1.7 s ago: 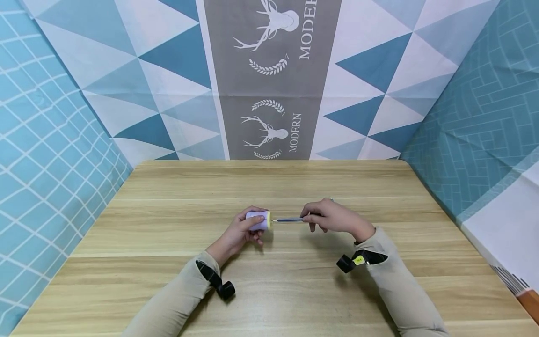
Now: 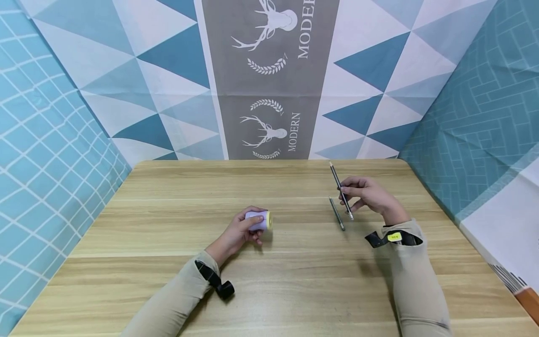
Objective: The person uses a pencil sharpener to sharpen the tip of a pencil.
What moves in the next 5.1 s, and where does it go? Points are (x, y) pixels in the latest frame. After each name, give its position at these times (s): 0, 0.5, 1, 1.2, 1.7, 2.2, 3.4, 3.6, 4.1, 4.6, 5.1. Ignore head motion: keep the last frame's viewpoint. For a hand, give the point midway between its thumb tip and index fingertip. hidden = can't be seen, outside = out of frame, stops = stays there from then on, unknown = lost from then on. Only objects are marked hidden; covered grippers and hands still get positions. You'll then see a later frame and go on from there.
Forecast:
long black pencil: (341, 191) (353, 188) (355, 198) (355, 203) (355, 210) stops
short green striped pencil: (337, 214) (337, 214) (337, 214) (337, 214) (337, 214) (337, 214) (337, 214) (337, 214) (336, 213) (336, 213) (333, 203)
right hand: (337, 191) (350, 188) (351, 198) (351, 202) (351, 207) (350, 208) (339, 205) (335, 209) (331, 218) (332, 217) (331, 205)

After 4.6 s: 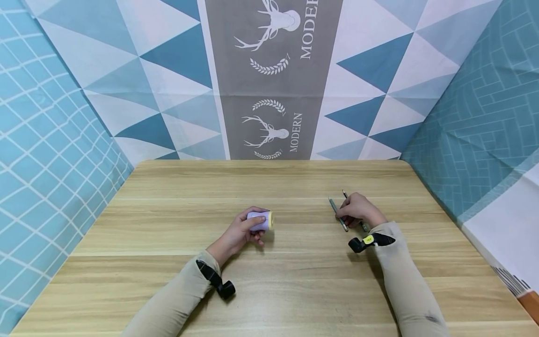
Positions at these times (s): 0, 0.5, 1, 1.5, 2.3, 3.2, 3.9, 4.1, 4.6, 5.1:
short green striped pencil: (338, 213) (335, 204) (327, 199) (318, 206) (297, 217) (287, 219) (286, 219) (284, 219) (281, 220) (280, 221)
right hand: (333, 217) (333, 206) (327, 200) (319, 206) (300, 217) (284, 222) (276, 223) stops

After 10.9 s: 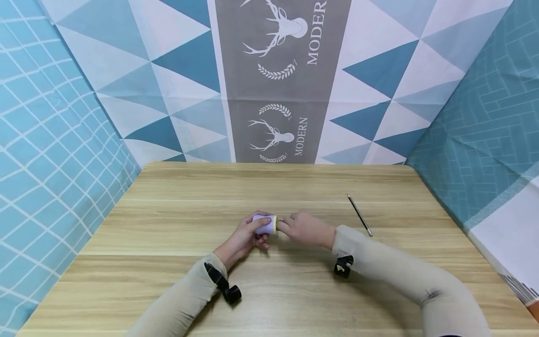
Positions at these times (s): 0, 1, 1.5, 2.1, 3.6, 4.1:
short green striped pencil: (283, 223) (294, 225) (290, 223) (283, 222) (290, 223) (284, 222)

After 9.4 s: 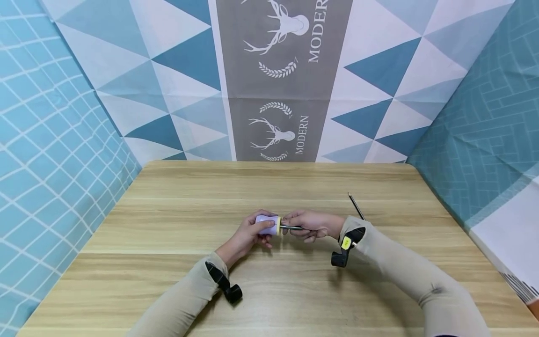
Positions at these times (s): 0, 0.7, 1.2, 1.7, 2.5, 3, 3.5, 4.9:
short green striped pencil: (295, 228) (292, 224) (286, 222) (288, 223) (295, 227) (293, 224) stops
right hand: (279, 229) (280, 229) (280, 227) (278, 230) (279, 224) (280, 225) (281, 229) (285, 219)

